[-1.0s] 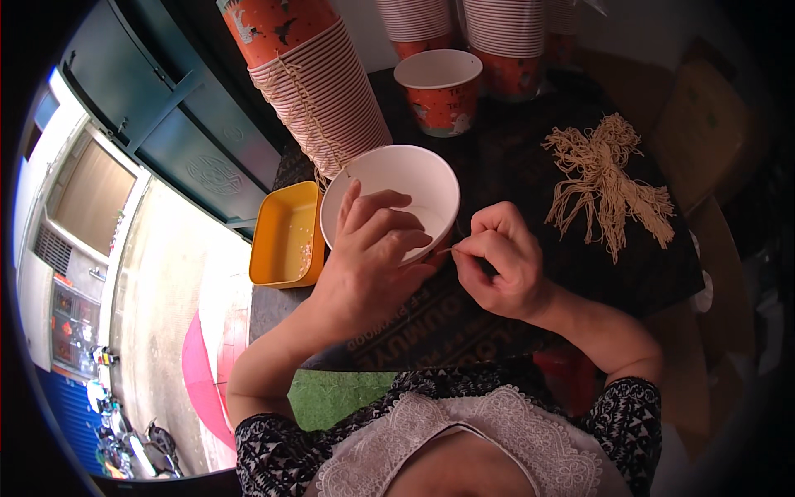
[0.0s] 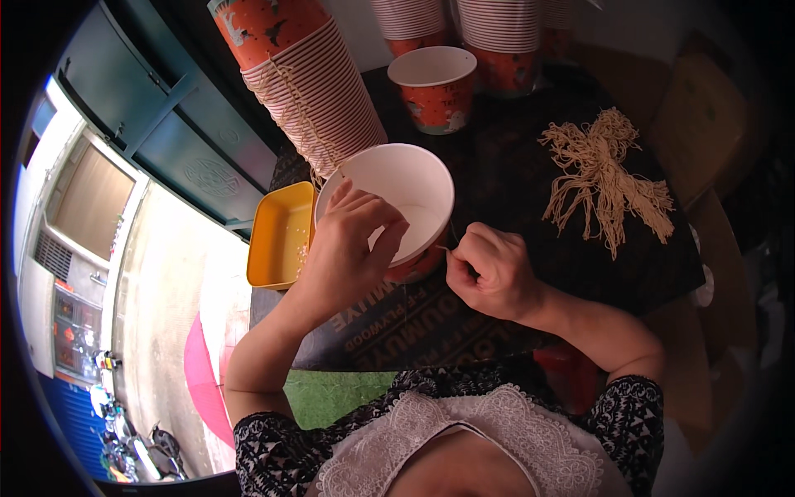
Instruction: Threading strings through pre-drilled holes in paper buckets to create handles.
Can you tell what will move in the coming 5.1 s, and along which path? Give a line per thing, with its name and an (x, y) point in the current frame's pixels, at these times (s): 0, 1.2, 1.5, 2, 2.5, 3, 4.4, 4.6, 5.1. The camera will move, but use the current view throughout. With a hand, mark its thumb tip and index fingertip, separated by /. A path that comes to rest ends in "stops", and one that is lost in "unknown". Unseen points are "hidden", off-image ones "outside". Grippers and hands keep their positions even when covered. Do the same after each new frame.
orange patterned paper bucket: (388, 209) (386, 209) (385, 207) (383, 209) (393, 240) (399, 178) (377, 185) stops
beige string: (443, 247) (438, 245) (437, 242) (441, 246) (394, 232) (404, 184) (389, 221) (394, 226) (388, 232)
left hand: (398, 227)/(395, 225) (412, 230)/(430, 215) (422, 238)/(421, 240) (415, 243)/(412, 245) (442, 288)/(445, 276) (423, 229)/(423, 217) (411, 212)/(412, 213) stops
right hand: (456, 256)/(472, 263) (451, 248)/(461, 256) (446, 244)/(457, 252) (457, 249)/(460, 241) (452, 204)/(453, 203) (472, 204)/(455, 199) (436, 243)/(458, 243) (439, 239)/(445, 241) (440, 231)/(445, 234)

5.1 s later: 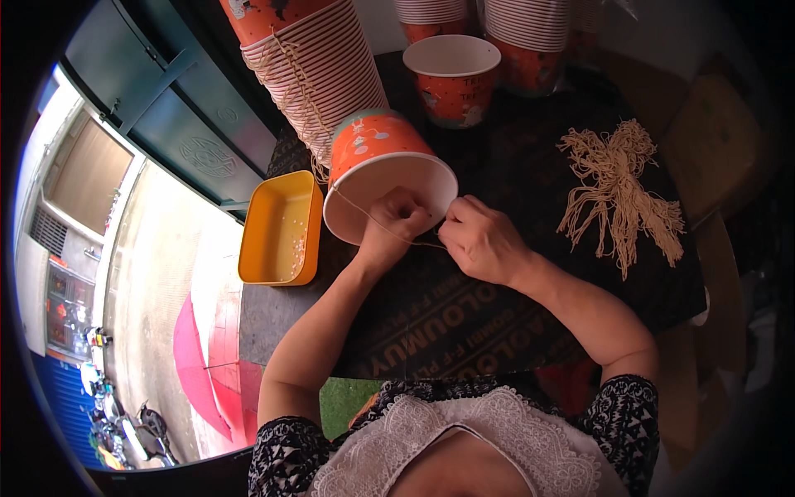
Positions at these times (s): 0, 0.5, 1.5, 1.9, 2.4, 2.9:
beige string: (394, 232) (404, 235) (410, 238) (407, 241) (410, 250) (411, 250)
left hand: (423, 212)/(422, 213) (435, 213)/(430, 217) (444, 230)/(443, 222) (441, 227)/(440, 222) (438, 229)/(434, 224) (439, 235)/(436, 225)
right hand: (450, 235)/(455, 239) (449, 231)/(453, 233) (448, 225)/(448, 225) (439, 262)/(441, 257) (455, 223)/(449, 209) (451, 226)/(451, 221)

